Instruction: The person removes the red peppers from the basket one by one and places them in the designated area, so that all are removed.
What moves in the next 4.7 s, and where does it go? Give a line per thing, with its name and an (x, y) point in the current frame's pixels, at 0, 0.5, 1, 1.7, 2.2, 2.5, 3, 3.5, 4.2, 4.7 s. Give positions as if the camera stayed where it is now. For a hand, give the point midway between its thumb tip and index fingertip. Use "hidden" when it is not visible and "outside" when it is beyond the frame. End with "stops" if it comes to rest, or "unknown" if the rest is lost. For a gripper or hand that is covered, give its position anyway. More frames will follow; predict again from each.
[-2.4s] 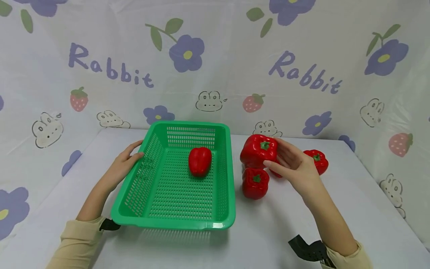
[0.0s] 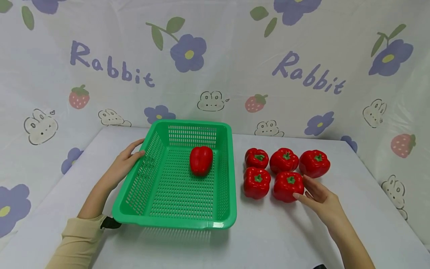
right hand: (295, 178) (296, 171) (279, 155) (237, 139) (222, 131) (213, 124) (204, 125) (204, 136) (209, 143) (209, 148)

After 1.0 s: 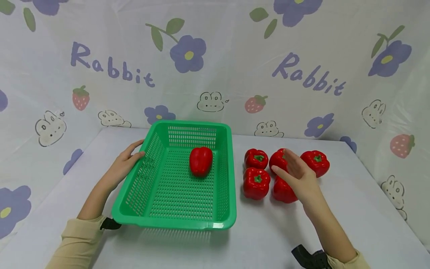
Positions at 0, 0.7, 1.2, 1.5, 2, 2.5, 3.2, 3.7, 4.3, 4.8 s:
right hand: (278, 155) (237, 139) (222, 131) (212, 124) (204, 125) (203, 136) (208, 144) (208, 148) (209, 152) (211, 152)

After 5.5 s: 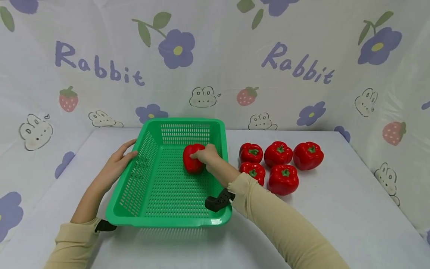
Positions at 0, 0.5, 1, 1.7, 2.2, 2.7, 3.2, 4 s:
red bell pepper: (194, 158) (187, 154) (185, 147) (201, 148) (232, 152) (276, 157) (312, 162) (318, 181)
right hand: (204, 150) (195, 147) (193, 140) (210, 139) (239, 145) (279, 149) (315, 156) (318, 172)

